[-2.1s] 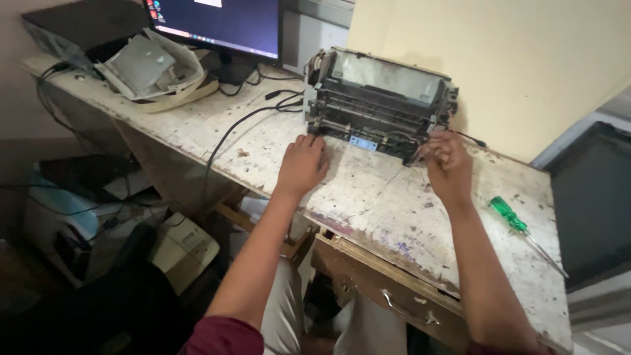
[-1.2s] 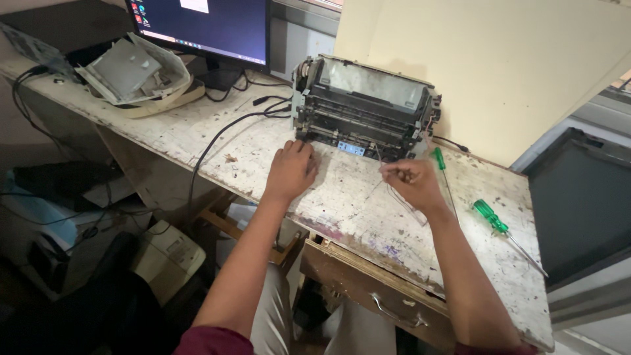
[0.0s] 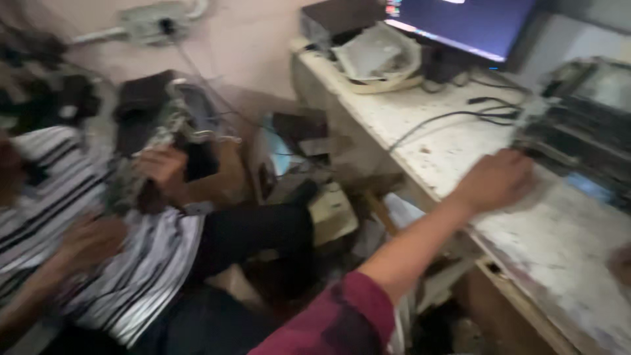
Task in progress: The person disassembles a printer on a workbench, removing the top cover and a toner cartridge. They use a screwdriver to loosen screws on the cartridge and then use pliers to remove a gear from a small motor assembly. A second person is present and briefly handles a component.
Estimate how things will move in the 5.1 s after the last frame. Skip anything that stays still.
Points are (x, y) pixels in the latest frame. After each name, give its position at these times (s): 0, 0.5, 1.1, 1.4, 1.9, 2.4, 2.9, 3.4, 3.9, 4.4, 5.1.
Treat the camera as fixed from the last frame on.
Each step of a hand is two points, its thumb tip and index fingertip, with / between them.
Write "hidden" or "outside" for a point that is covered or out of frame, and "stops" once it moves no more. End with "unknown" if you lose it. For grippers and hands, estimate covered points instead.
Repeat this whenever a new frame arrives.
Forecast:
thin printer wire bundle: hidden (618, 262) (613, 256) (617, 257) outside outside outside outside outside outside outside
left hand: (527, 184)/(524, 170) (538, 188)/(532, 178) (531, 188)/(529, 176) (530, 190)/(528, 177) (550, 196)/(548, 184) (537, 194)/(535, 182) (535, 189)/(531, 177) (536, 191)/(535, 178) (537, 193)/(536, 178) (536, 192)/(542, 167) (493, 208)/(508, 175)
right hand: (588, 222)/(589, 217) (614, 258)/(617, 248) (618, 264)/(619, 260) (620, 252)/(629, 263) (623, 254)/(622, 248) (604, 242)/(608, 241) outside outside outside outside outside

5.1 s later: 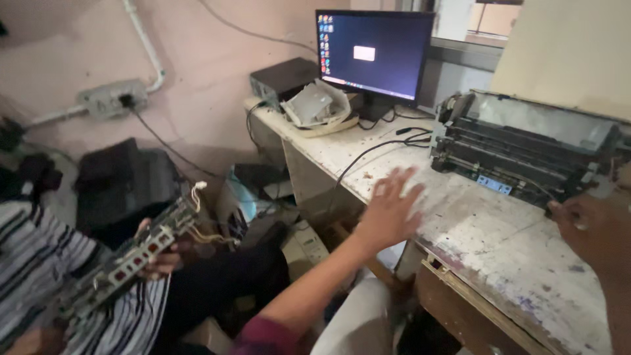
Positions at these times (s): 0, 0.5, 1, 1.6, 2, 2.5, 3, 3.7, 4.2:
black printer fuser assembly: (128, 264) (128, 264) (216, 198) (471, 160) (499, 180) (475, 198) (474, 206) (485, 201) (478, 202)
black cover with yellow label: hidden hidden hidden hidden (495, 185) (470, 204) (469, 211) (464, 201) (462, 204)
large green-handled screwdriver: outside outside outside outside outside outside outside outside (611, 183)
thin printer wire bundle: (547, 197) hidden hidden hidden hidden (569, 193) stops
left hand: (417, 210)/(419, 181) (208, 236)/(176, 184) (248, 204)/(209, 164) (468, 189)/(415, 83) (462, 192)/(441, 122) (409, 201)/(401, 154) (416, 207)/(413, 167) (538, 220)/(535, 204) (539, 238)/(533, 209)

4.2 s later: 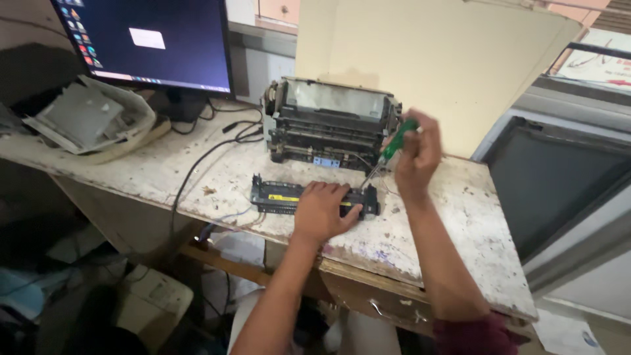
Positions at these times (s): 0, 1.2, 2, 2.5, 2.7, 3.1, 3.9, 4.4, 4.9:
large green-handled screwdriver: (386, 154) (378, 166) (375, 165) (375, 165) (375, 166) (372, 172) (379, 162) (379, 156) (382, 154)
left hand: (359, 208)/(348, 186) (357, 209)/(345, 186) (355, 211)/(343, 190) (354, 210)/(342, 191) (354, 210)/(342, 191) (355, 210)/(343, 192) (357, 181)/(363, 172) (371, 180)/(365, 171) (377, 178)/(368, 173)
right hand: (413, 129)/(407, 114) (388, 139)/(394, 122) (373, 141)/(387, 121) (384, 130)/(390, 121) (384, 131)/(384, 124) (391, 130)/(388, 131) (399, 128)/(392, 119) (380, 136)/(389, 114) (377, 139)/(391, 113)

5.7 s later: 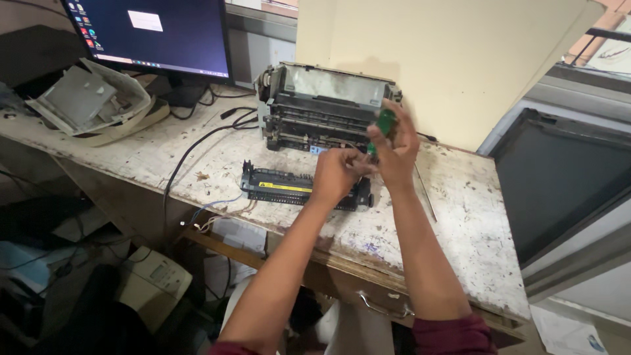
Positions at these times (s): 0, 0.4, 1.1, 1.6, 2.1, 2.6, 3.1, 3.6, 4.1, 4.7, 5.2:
black printer fuser assembly: (305, 187) (303, 188) (301, 192) (301, 192) (311, 194) (365, 206) (364, 206) (372, 209) (367, 206) (371, 208) (376, 210)
black cover with yellow label: (303, 189) (298, 190) (292, 199) (292, 199) (308, 200) (357, 210) (355, 207) (357, 208) (352, 206) (367, 209) (371, 211)
large green-handled screwdriver: (374, 146) (371, 148) (390, 142) (344, 157) (346, 155) (347, 155) (341, 157) (325, 152) (307, 148) (336, 147) (335, 150)
left hand: (372, 168)/(366, 166) (348, 188)/(353, 179) (343, 184)/(339, 175) (201, 174)/(199, 171) (265, 180)/(263, 162) (310, 203)/(319, 179) (310, 203)/(318, 181) (316, 203)/(322, 182) (315, 201)/(319, 177) (314, 175)/(322, 168) (330, 174)/(326, 166)
right hand: (375, 128)/(385, 104) (381, 122)/(383, 101) (398, 128)/(423, 108) (334, 152)/(349, 132) (352, 145)/(375, 119) (359, 141)/(384, 115) (353, 144)/(373, 115) (328, 128)/(338, 110) (316, 116)/(308, 116) (346, 125)/(345, 105) (340, 139)/(336, 111)

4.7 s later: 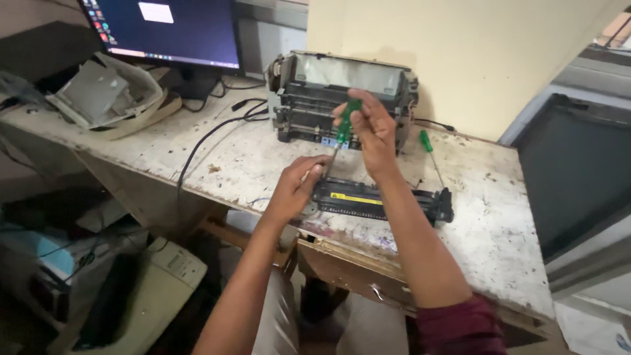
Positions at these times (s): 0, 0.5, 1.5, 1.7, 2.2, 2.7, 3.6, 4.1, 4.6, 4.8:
black printer fuser assembly: (380, 201) (384, 203) (385, 200) (383, 202) (387, 199) (387, 199) (383, 202) (359, 193) (360, 177) (356, 178)
black cover with yellow label: (375, 202) (379, 204) (377, 200) (377, 203) (385, 202) (385, 202) (381, 205) (357, 195) (358, 179) (354, 179)
large green-handled screwdriver: (341, 138) (355, 145) (344, 137) (338, 138) (491, 119) (476, 164) (466, 175) (434, 179) stops
left hand: (320, 168)/(328, 160) (336, 167)/(332, 158) (324, 191)/(325, 169) (321, 190)/(322, 177) (334, 184)/(333, 179) (231, 157)/(230, 150) (321, 196)/(320, 174) (301, 178)/(298, 161) (304, 175)/(300, 154) (302, 182)/(300, 153)
right hand: (352, 115)/(351, 93) (346, 130)/(342, 100) (328, 141)/(323, 123) (336, 133)/(332, 111) (493, 111)/(501, 91) (466, 157)/(474, 139) (462, 182)/(473, 172) (424, 213)/(412, 189) (416, 188)/(425, 169) (417, 192)/(423, 170)

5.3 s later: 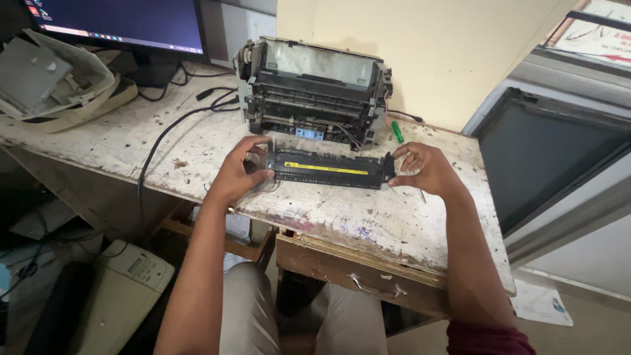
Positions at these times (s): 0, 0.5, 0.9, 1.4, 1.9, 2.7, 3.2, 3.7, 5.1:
black cover with yellow label: (327, 170) (329, 169) (327, 179) (326, 191) (326, 203) (323, 194) (457, 116) (425, 149) (413, 147)
left hand: (271, 177)/(269, 141) (272, 177)/(270, 142) (270, 177)/(269, 160) (249, 174)/(261, 173) (254, 170)/(263, 153) (264, 165)/(264, 155) (264, 166)/(265, 157) (262, 167)/(264, 156) (270, 189)/(271, 164)
right hand: (390, 186)/(395, 158) (390, 184)/(397, 158) (392, 186)/(398, 174) (398, 203)/(398, 185) (386, 195)/(387, 178) (356, 200)/(351, 192) (450, 137)/(456, 139) (429, 162)/(433, 158) (399, 197)/(402, 179)

